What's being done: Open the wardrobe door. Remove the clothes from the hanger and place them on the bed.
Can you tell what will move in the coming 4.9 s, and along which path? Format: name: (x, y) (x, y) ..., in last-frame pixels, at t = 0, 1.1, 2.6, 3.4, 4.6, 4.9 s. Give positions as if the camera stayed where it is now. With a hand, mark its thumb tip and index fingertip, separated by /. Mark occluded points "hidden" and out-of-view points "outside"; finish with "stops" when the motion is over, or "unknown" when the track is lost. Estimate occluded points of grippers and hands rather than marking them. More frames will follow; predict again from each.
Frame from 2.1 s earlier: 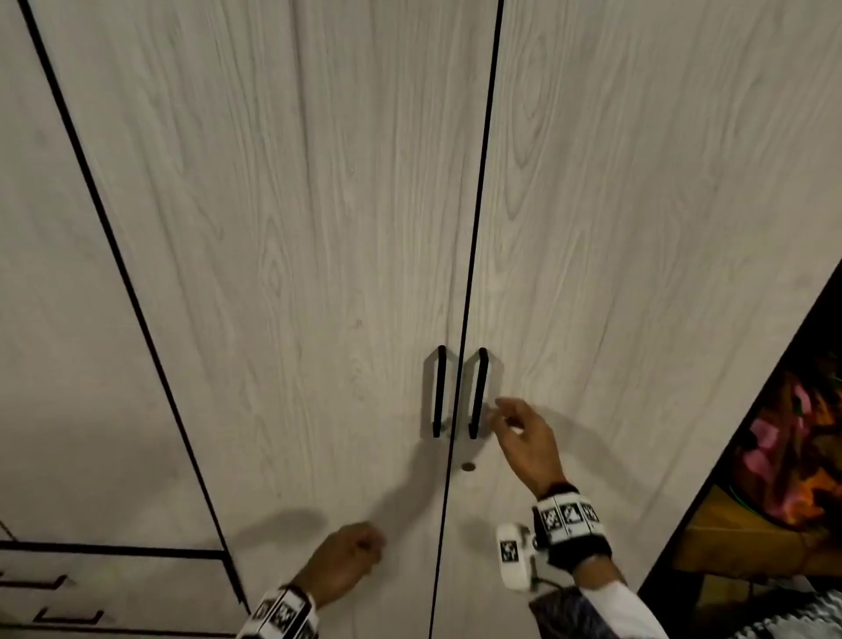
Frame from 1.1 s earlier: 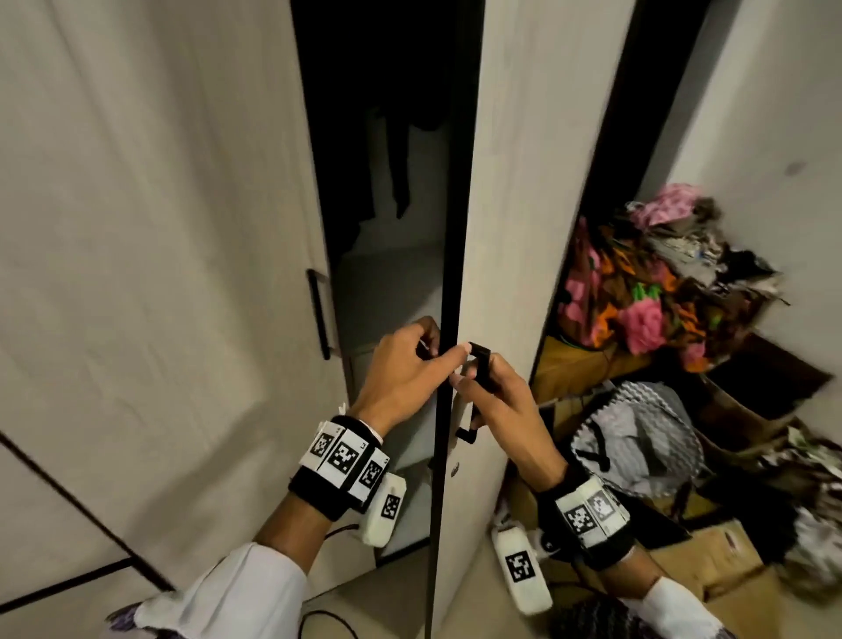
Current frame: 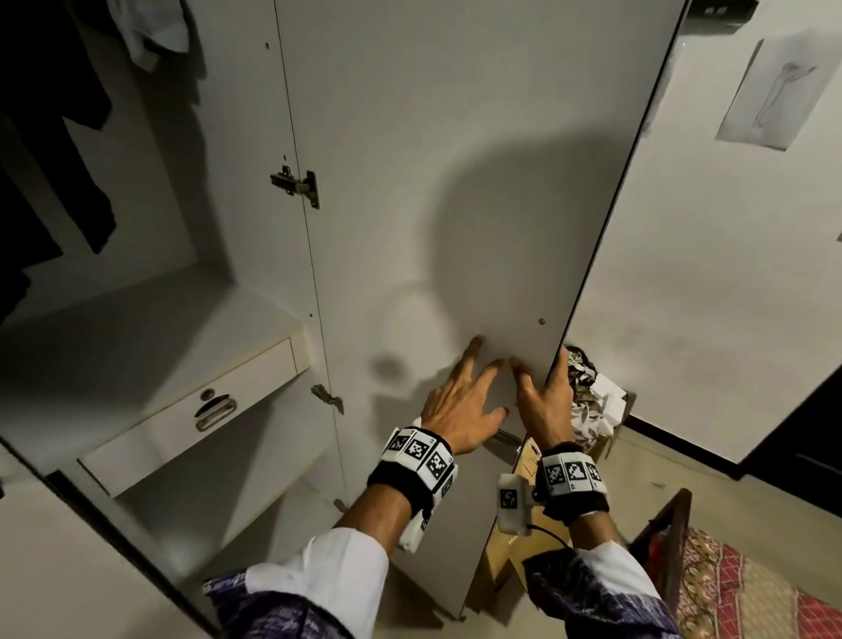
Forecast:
light wood wardrobe door with keyhole: (447, 264) outside stops
light wood wardrobe door: (66, 573) outside hidden hidden hidden hidden
left hand: (505, 409)/(502, 354) outside unknown
right hand: (519, 371)/(542, 340) (175, 417)/(160, 417) unknown

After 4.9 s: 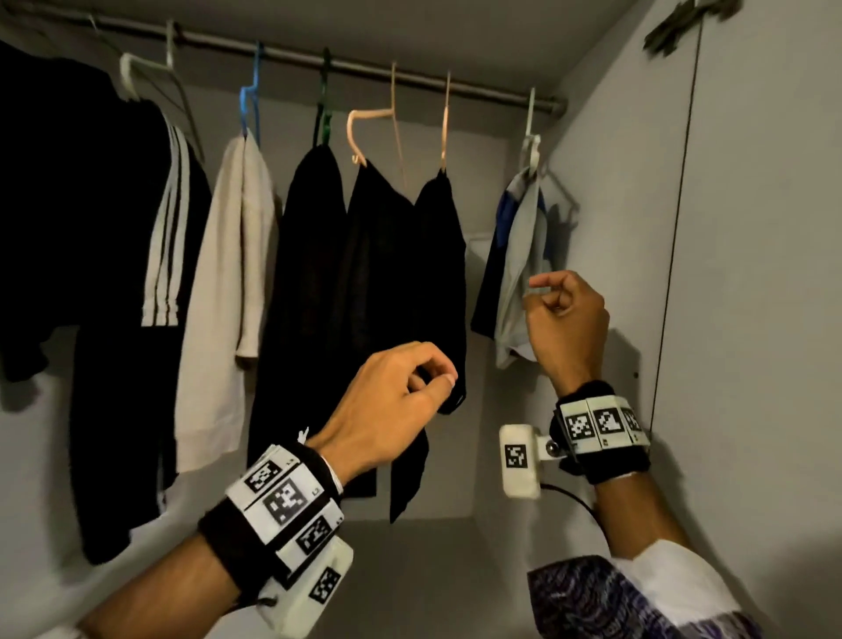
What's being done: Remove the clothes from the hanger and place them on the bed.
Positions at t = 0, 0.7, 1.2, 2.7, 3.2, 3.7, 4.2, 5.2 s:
grey and blue garment: (513, 264) (513, 275) (528, 274) (483, 279) (470, 281) (476, 281) (490, 278) (484, 280)
white plastic hanger: (530, 148) (535, 161) (545, 150) (511, 147) (504, 150) (493, 153) (492, 159) (486, 163)
left hand: (453, 374)/(460, 382) (515, 182)/(510, 180) (558, 156)/(547, 175) (481, 119)/(480, 159) (466, 126)/(465, 162) (461, 134)/(459, 163) (457, 144)/(458, 176) (449, 148)/(453, 187)
right hand: (534, 299)/(529, 287) (516, 200)/(539, 196) (528, 200)/(535, 215) (509, 209)/(506, 221) (505, 212)/(508, 229) (506, 207)/(512, 213) (530, 183)/(529, 186) (515, 168)/(519, 178)

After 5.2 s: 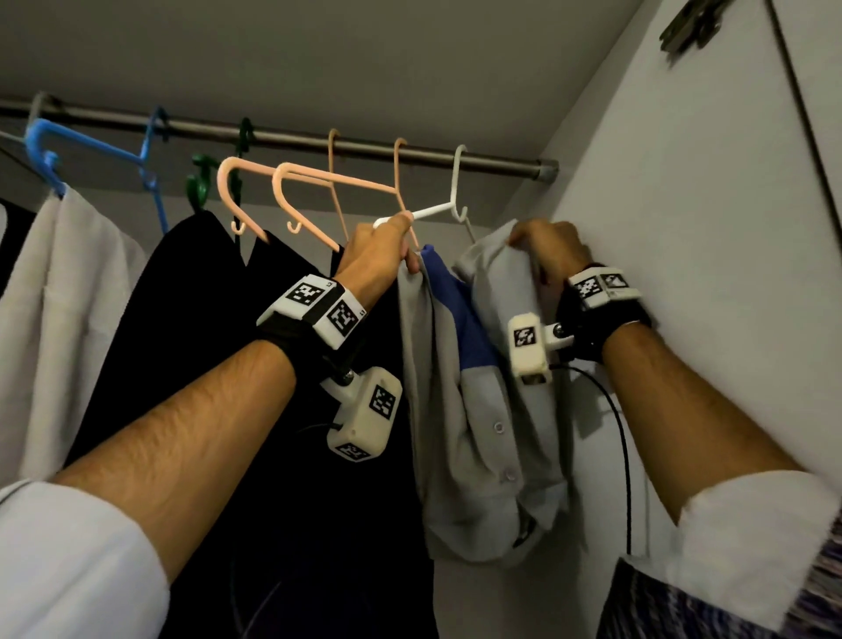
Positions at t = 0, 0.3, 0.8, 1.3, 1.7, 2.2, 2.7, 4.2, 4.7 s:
grey and blue garment: (476, 395) (460, 394) (466, 401) (472, 402) (452, 399) (486, 384) (461, 434) (462, 454) (469, 456)
right hand: (501, 236)/(509, 251) (466, 258)/(484, 280) (494, 258)/(495, 267) (501, 256)/(496, 259) (477, 283)/(486, 287) (516, 227)/(520, 239) (482, 278)/(480, 278) (479, 274)/(481, 283) (441, 272)/(440, 286)

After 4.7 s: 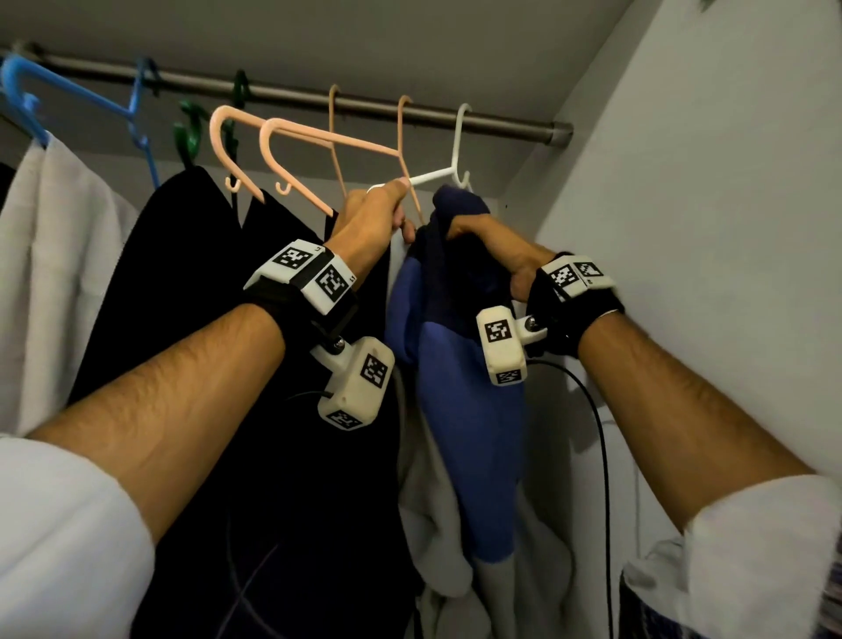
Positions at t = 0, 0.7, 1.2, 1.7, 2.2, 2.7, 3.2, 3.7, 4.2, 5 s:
grey and blue garment: (471, 428) (484, 444) (475, 459) (488, 457) (514, 529) (496, 515) (484, 511) (469, 520) (466, 595) outside
white plastic hanger: (453, 177) (453, 181) (449, 180) (450, 180) (464, 198) (444, 188) stops
peach plastic hanger: (337, 158) (337, 158) (337, 158) (337, 158) (337, 158) (360, 146) (388, 150) (384, 154) (392, 168) (388, 177)
black trousers: (353, 474) (353, 474) (353, 474) (353, 474) (353, 474) (353, 474) (353, 474) (353, 474) (353, 474) (288, 476)
left hand: (403, 179)/(399, 219) (403, 182)/(400, 223) (403, 180)/(401, 225) (400, 179)/(405, 221) (440, 136)/(456, 191) (337, 126)/(329, 170) (359, 111)/(338, 91) (356, 141)/(370, 159) (365, 177)/(397, 182) (341, 205)/(362, 196)
right hand: (445, 240)/(444, 254) (462, 273)/(463, 279) (406, 242)/(418, 255) (488, 237)/(507, 246) (449, 337)/(458, 344) (444, 297)/(462, 320) (423, 288)/(434, 305) (386, 275)/(397, 290) (384, 341)/(408, 362) (323, 421)/(333, 440)

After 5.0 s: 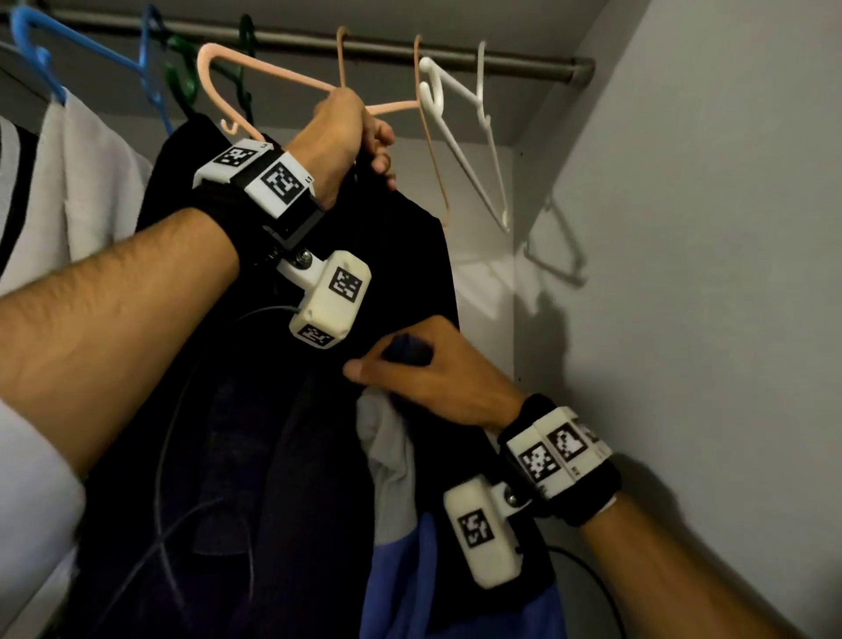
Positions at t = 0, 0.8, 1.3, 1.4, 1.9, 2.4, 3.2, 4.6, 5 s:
grey and blue garment: (421, 553) (480, 450) (458, 481) (461, 496) (469, 562) (483, 484) (443, 551) (482, 498) (480, 502)
black trousers: (335, 408) (360, 387) (359, 398) (357, 403) (348, 412) (371, 397) (360, 405) (369, 404) (368, 408)
left hand: (364, 157)/(384, 146) (351, 149)/(372, 141) (354, 151)/(374, 147) (354, 150)/(374, 146) (359, 155)/(380, 143) (350, 150)/(367, 144) (365, 171)/(376, 162) (353, 164)/(370, 161) (359, 175)/(372, 172)
right hand: (360, 363)/(369, 381) (431, 232)/(440, 247) (422, 265)/(430, 284) (420, 278)/(431, 301) (415, 326)/(426, 346) (426, 200)/(447, 251) (421, 298)/(451, 324) (434, 220)/(450, 256) (405, 237)/(428, 263)

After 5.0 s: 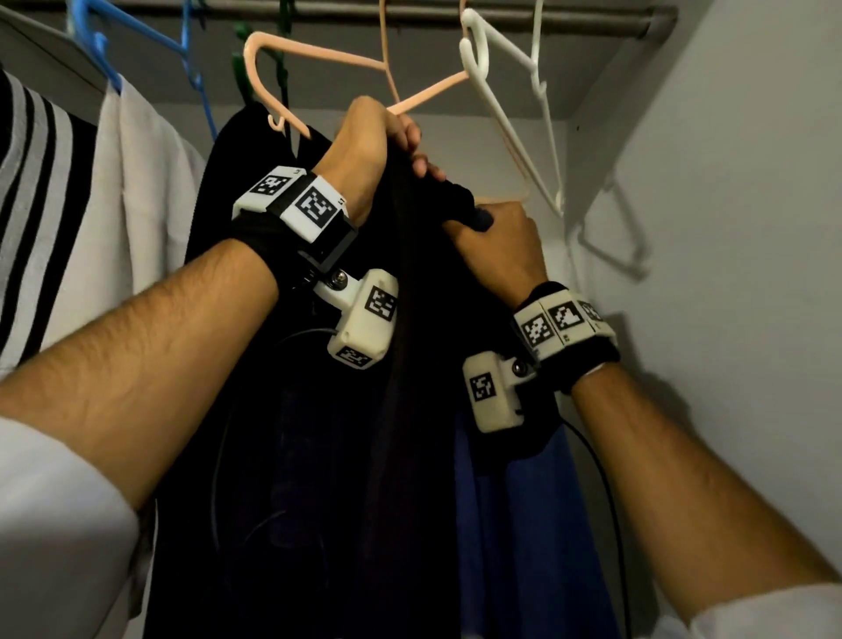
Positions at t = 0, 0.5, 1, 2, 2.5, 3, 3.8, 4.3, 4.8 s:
grey and blue garment: (526, 514) (496, 541) (472, 605) (516, 580) (522, 614) (523, 535) (515, 617) (518, 564) (497, 565)
black trousers: (408, 408) (402, 409) (416, 413) (411, 412) (402, 424) (403, 423) (402, 426) (406, 423) (396, 424)
left hand: (401, 153)/(416, 149) (404, 158)/(420, 152) (409, 166)/(422, 162) (409, 164)/(430, 162) (408, 175)/(438, 174) (409, 171)/(437, 173) (406, 155)/(425, 148) (408, 158)/(437, 164) (406, 160)/(433, 160)
right hand: (449, 221)/(474, 249) (473, 238)/(471, 265) (458, 369)/(459, 383) (452, 263)/(489, 306) (433, 330)/(471, 375) (417, 212)/(458, 263) (437, 339)/(472, 378) (409, 248)/(473, 306) (433, 252)/(448, 295)

